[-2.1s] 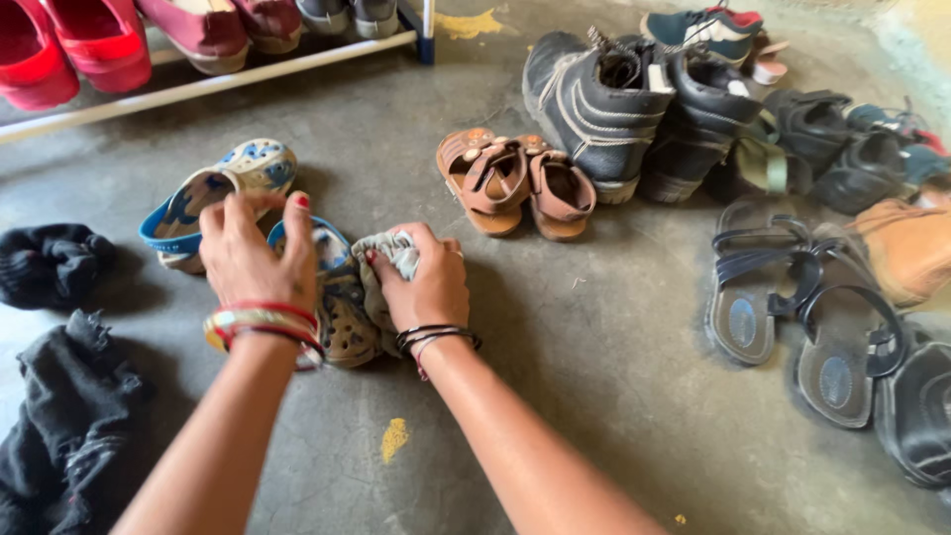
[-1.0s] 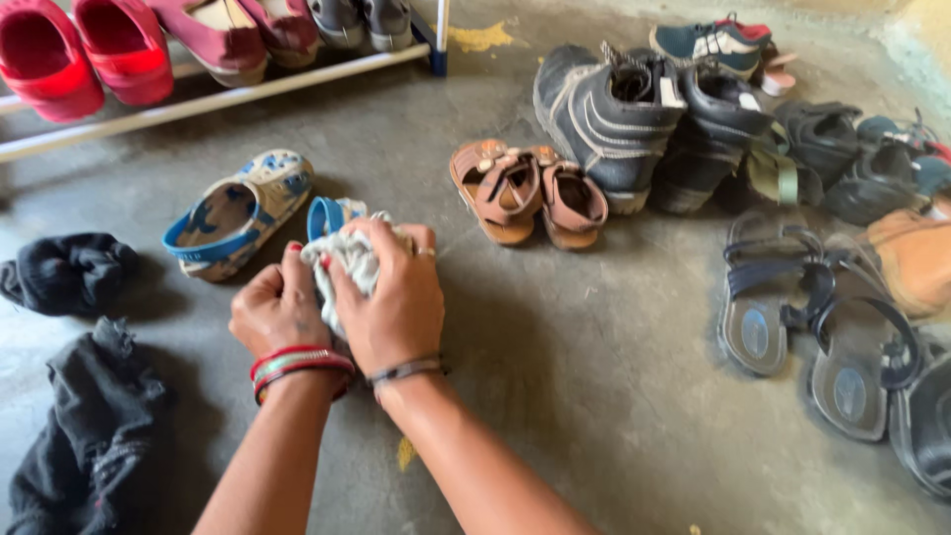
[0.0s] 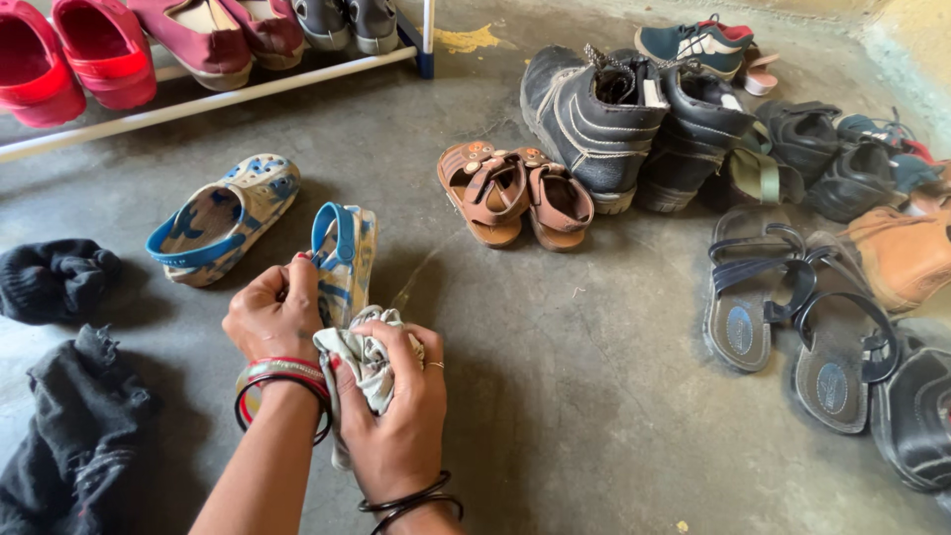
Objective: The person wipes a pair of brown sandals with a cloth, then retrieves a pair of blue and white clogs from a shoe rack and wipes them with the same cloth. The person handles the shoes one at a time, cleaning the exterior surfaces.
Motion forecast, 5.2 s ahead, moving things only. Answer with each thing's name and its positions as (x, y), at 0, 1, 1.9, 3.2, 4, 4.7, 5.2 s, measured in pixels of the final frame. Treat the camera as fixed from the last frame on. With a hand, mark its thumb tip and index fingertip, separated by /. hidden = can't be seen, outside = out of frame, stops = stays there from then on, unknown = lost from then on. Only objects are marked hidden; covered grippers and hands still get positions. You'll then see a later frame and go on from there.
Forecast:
crumpled white cloth: (360, 364) (367, 251) (388, 252) (474, 279) (356, 230) (224, 275) (422, 299)
blue and white clog: (342, 275) (341, 293) (347, 294) (304, 274) (310, 230) (379, 294) (329, 315)
left hand: (298, 259)/(306, 284) (301, 259)/(300, 296) (320, 262)/(313, 264) (402, 249)/(393, 255) (257, 168)/(319, 208) (239, 252)/(272, 253) (314, 259)/(329, 298)
right hand: (341, 362)/(365, 331) (359, 242)/(383, 218) (378, 222)/(397, 213) (468, 248)/(490, 232) (348, 196)/(375, 185) (198, 285)/(231, 242) (396, 250)/(421, 233)

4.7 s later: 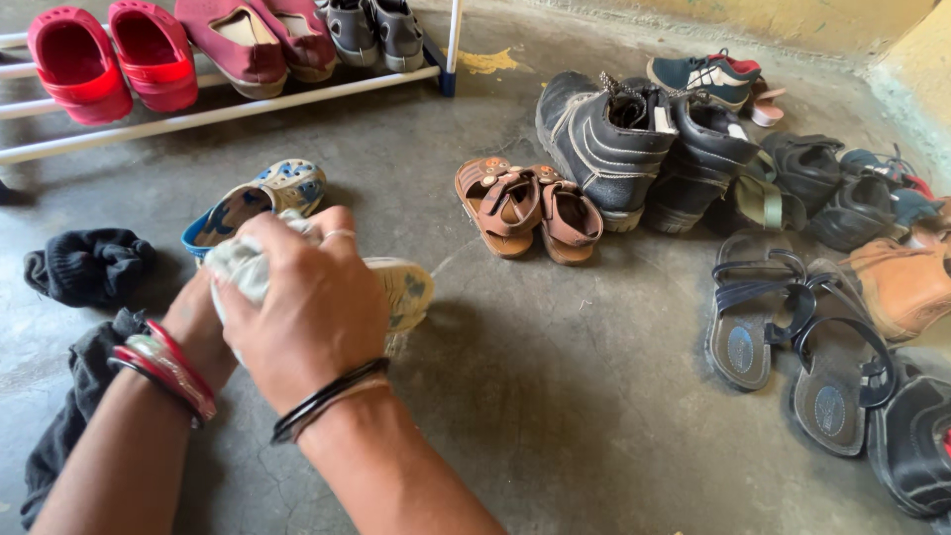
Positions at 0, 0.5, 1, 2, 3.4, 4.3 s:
crumpled white cloth: (253, 267) (430, 300) (473, 331) (385, 294) (363, 266) (316, 300)
blue and white clog: (389, 294) (342, 312) (360, 301) (329, 301) (321, 317) (357, 235)
left hand: (263, 249)/(292, 252) (330, 259)/(342, 296) (334, 251)/(327, 286) (325, 251)/(320, 271) (280, 256)/(285, 284) (284, 255)/(315, 247)
right hand: (229, 276)/(260, 238) (408, 253)/(431, 238) (446, 275)/(461, 268) (369, 263)/(388, 247) (353, 236)/(374, 223) (296, 334)/(303, 283)

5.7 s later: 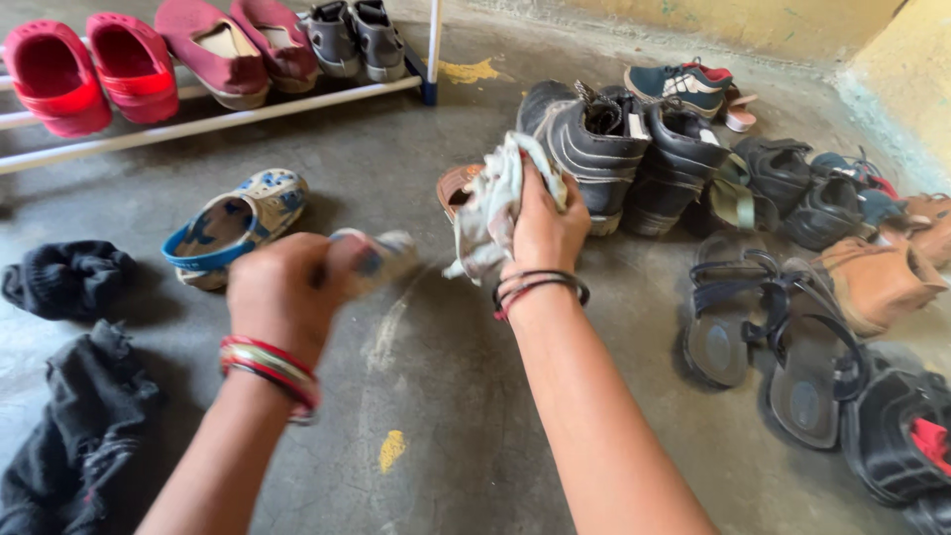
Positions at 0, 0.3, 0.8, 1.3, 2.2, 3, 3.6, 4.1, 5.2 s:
crumpled white cloth: (498, 205) (498, 229) (423, 315) (404, 314) (393, 322) (392, 316) (400, 325) (379, 316) (482, 262)
blue and white clog: (364, 262) (398, 294) (390, 302) (380, 319) (386, 305) (382, 299) (380, 299) (377, 297) (387, 299)
left hand: (358, 250)/(332, 280) (418, 334)/(389, 318) (349, 309)/(344, 301) (391, 267)/(379, 246) (379, 252)/(369, 243) (367, 267)/(357, 247) (362, 268)/(352, 249) (363, 266)/(360, 244) (353, 261)/(342, 226)
right hand: (532, 154)/(536, 154) (522, 183)/(525, 180) (415, 322)/(420, 284) (413, 332)/(394, 268) (418, 322)/(395, 305) (415, 321)/(397, 306) (418, 329)/(385, 314) (404, 322)/(386, 290) (476, 234)/(487, 216)

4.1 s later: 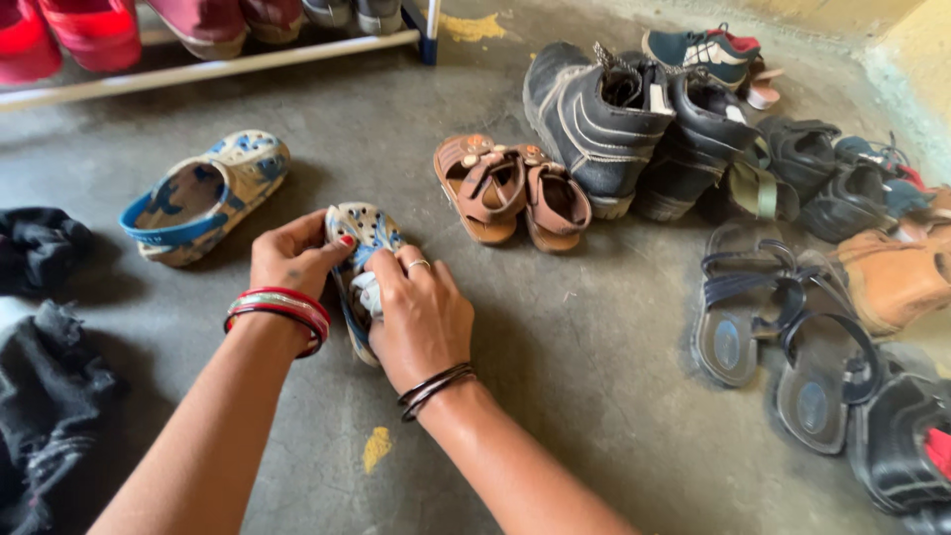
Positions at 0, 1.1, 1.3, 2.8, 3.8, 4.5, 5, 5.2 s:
crumpled white cloth: (367, 294) (485, 239) (433, 184) (567, 237) (516, 221) (386, 209) (390, 225) (337, 270)
blue and white clog: (364, 272) (376, 277) (386, 283) (430, 249) (434, 224) stops
blue and white clog: (207, 196) (207, 196) (207, 196) (207, 196) (207, 196) (270, 211) (299, 277) (292, 284)
left hand: (348, 235)/(346, 209) (337, 230)/(325, 188) (357, 230)/(344, 183) (418, 224)/(367, 189) (375, 190)/(342, 155) (281, 249)/(273, 204) (270, 276)/(257, 231) (268, 280)/(278, 249)
right hand: (395, 302)/(375, 266) (481, 208)/(494, 187) (443, 187)/(458, 121) (578, 217)/(590, 188) (525, 196)/(542, 166) (387, 189)/(402, 156) (394, 211)/(410, 177) (351, 254)/(353, 200)

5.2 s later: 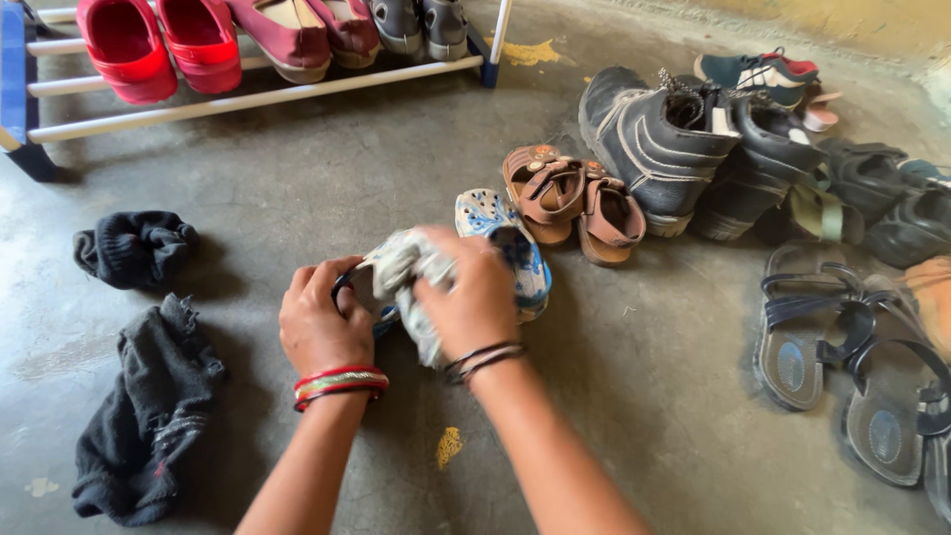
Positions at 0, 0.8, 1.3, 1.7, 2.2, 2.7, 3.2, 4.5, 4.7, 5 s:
crumpled white cloth: (410, 282) (425, 263) (414, 271) (372, 210) (376, 283) (386, 265) (367, 207) (355, 206) (344, 222) (344, 253)
blue and white clog: (369, 294) (380, 281) (370, 281) (360, 292) (342, 260) (339, 263) (342, 280) (340, 287) (339, 295) (343, 311)
left hand: (344, 291)/(354, 262) (338, 292)/(348, 262) (333, 292)/(342, 261) (337, 294)/(326, 280) (315, 281)/(311, 262) (316, 286)/(308, 266) (315, 282)/(308, 269) (314, 286)/(309, 267) (315, 287)/(310, 268) (322, 277)/(313, 270)
right hand: (423, 268)/(427, 219) (422, 267)/(435, 225) (413, 283)/(435, 242) (384, 222)/(390, 192) (381, 288)/(398, 253) (390, 264)/(412, 233) (376, 216)/(392, 177) (338, 209)/(361, 189) (323, 234)/(345, 205) (326, 256)/(335, 236)

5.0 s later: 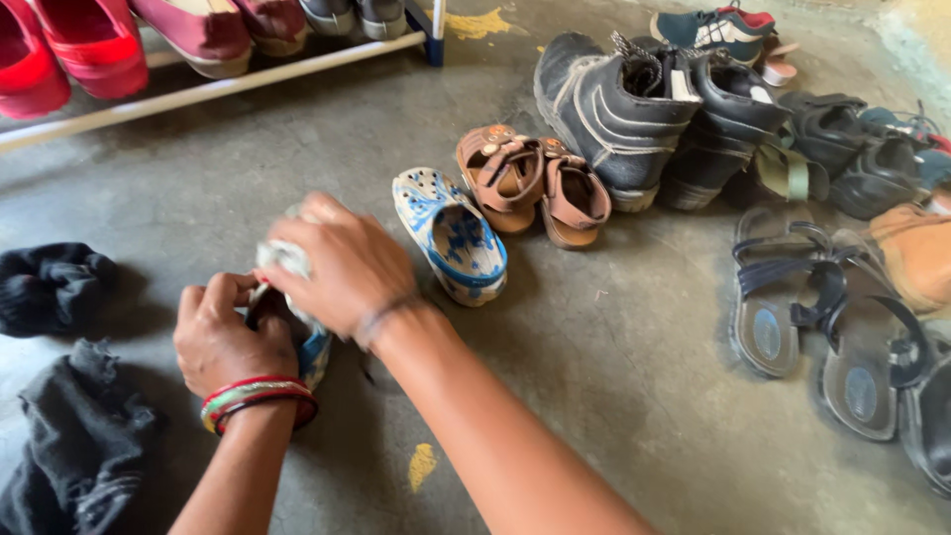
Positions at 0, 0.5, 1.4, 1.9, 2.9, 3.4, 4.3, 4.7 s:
crumpled white cloth: (285, 265) (322, 295) (389, 254) (363, 291) (328, 315) (377, 345) (319, 309) (327, 319)
blue and white clog: (294, 327) (284, 281) (316, 292) (286, 288) (281, 275) (303, 289) (273, 265) (272, 269)
left hand: (268, 291)/(256, 285) (258, 298)/(249, 281) (293, 265)/(332, 249) (245, 275)/(213, 250) (245, 278)/(239, 236) (240, 278)/(227, 242) stops
right hand: (264, 270)/(273, 246) (310, 262)/(343, 244) (370, 233)/(403, 212) (333, 296)/(358, 261) (304, 292)/(327, 259) (349, 389)/(359, 348) (304, 301)/(316, 267) (319, 340)/(325, 304)

